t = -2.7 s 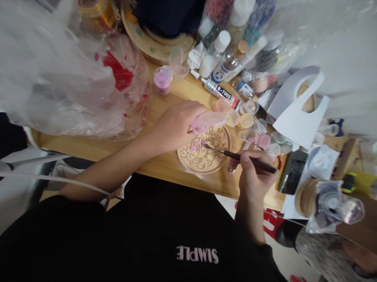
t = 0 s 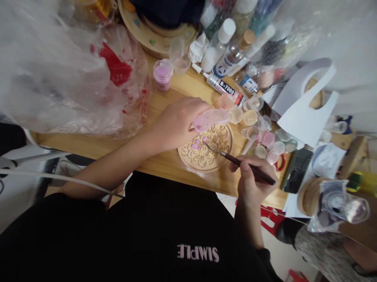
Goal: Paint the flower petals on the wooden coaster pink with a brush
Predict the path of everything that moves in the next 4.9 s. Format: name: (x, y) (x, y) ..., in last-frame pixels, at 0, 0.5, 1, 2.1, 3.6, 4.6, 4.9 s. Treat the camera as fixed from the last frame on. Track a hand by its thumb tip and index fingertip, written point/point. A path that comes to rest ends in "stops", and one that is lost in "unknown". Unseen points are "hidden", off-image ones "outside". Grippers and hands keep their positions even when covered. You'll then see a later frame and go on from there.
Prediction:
dark-handled palette knife: (240, 163) (239, 162) (240, 161) (240, 159) (242, 158) stops
right hand: (241, 161)/(241, 162) (241, 160)/(240, 162) (242, 159)/(241, 160) (242, 158)/(241, 159) (244, 156)/(243, 157) (247, 156)/(245, 156) (247, 155)/(245, 156)

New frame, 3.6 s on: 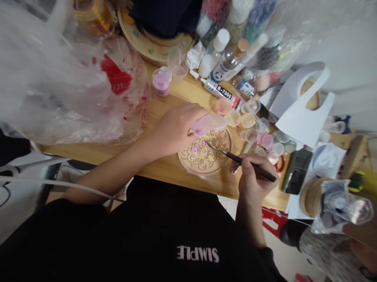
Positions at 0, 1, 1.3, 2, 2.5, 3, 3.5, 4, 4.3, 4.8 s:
dark-handled palette knife: (241, 161) (243, 160) (243, 159) (239, 154) (248, 155) (258, 150) (264, 161) (275, 175) (265, 173) (262, 178)
small lidded cup of pink paint: (200, 127) (200, 127) (200, 126) (200, 127) (199, 126) (200, 127) (199, 133) stops
left hand: (197, 126)/(202, 127) (199, 127)/(199, 130) (196, 127)/(200, 129) (199, 126)/(205, 123) (196, 126)/(203, 125) (211, 141)/(211, 127) (216, 155)/(213, 137) (216, 154)/(213, 138) stops
right hand: (243, 159)/(242, 160) (246, 159)/(244, 159) (246, 157)/(244, 158) (245, 151)/(242, 155) (260, 154)/(255, 157) (265, 150)/(264, 148) (256, 163)/(267, 157) (261, 175)/(270, 169) (251, 179)/(257, 174) (258, 184)/(258, 183)

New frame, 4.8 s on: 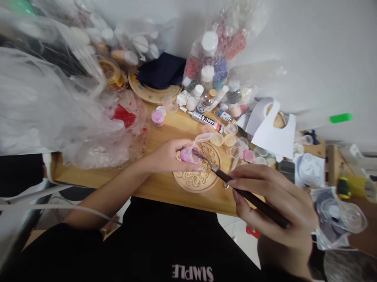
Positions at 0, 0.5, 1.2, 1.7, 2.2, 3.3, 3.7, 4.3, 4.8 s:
dark-handled palette knife: (235, 185) (237, 181) (227, 157) (232, 162) (235, 172) (231, 178) (229, 176) (234, 173) (231, 178)
small lidded cup of pink paint: (190, 154) (190, 154) (190, 151) (189, 148) (185, 141) stops
left hand: (204, 171)/(202, 158) (197, 165)/(199, 154) (198, 161)/(197, 151) (196, 155)/(197, 148) (194, 148)/(193, 143) (193, 147)/(196, 139) (192, 147)/(197, 137) (192, 148)/(194, 141) (194, 149)/(194, 140)
right hand: (235, 191)/(231, 188) (229, 180)/(229, 174) (234, 149)/(227, 156) (245, 156)/(237, 161) (240, 167)/(237, 172) (232, 177)/(231, 177) (230, 175)/(229, 175) (238, 171)/(234, 171) (233, 174)/(231, 180)

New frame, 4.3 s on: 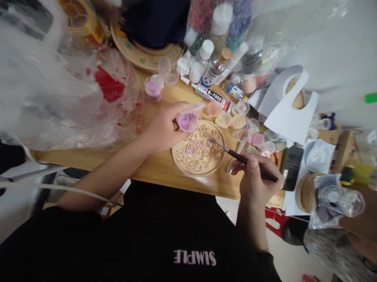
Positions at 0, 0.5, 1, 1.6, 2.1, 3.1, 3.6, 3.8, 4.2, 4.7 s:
dark-handled palette knife: (242, 159) (237, 164) stops
right hand: (247, 157)/(242, 156) (240, 159)/(237, 166) (235, 160)/(233, 166) (236, 158)/(233, 165) (237, 158)/(234, 166) (236, 159)/(233, 167) (236, 159)/(233, 166) (239, 160)/(236, 168) (237, 159)/(234, 166) (235, 160)/(232, 167)

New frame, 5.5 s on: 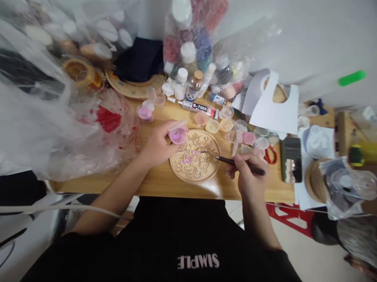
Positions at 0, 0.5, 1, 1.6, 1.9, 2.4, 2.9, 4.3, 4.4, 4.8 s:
dark-handled palette knife: (231, 161) (244, 163) (226, 160) (223, 154) (225, 153) (226, 167) (223, 168) stops
small lidded cup of pink paint: (178, 135) (184, 137) (185, 142) (185, 142) (185, 141) (179, 132) (181, 133) (185, 135) stops
left hand: (185, 141)/(186, 134) (187, 141)/(189, 138) (189, 145)/(192, 141) (191, 146)/(192, 142) (190, 145)/(191, 141) (182, 136)/(184, 132) (184, 136)/(186, 132) (185, 140)/(188, 131) stops
right hand: (235, 154)/(234, 165) (251, 155)/(246, 165) (224, 156)/(221, 162) (222, 146)/(222, 153) (227, 147)/(226, 155) (227, 162)/(227, 167) (222, 163)/(223, 168) stops

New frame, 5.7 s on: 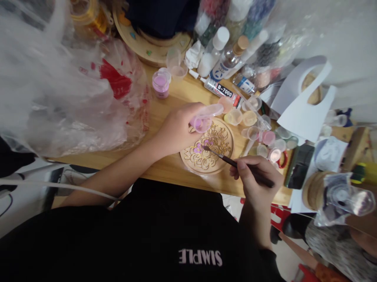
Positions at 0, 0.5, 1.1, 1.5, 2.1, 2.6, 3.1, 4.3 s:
dark-handled palette knife: (237, 164) (237, 165) (238, 166) (237, 166) (239, 167) (236, 168) (236, 168) (247, 166)
right hand: (235, 161)/(236, 165) (235, 162)/(235, 165) (236, 163)/(235, 168) (234, 161)/(235, 166) (236, 165)/(239, 166) (234, 166)/(235, 168) (234, 167)/(235, 169) (250, 162)/(248, 167)

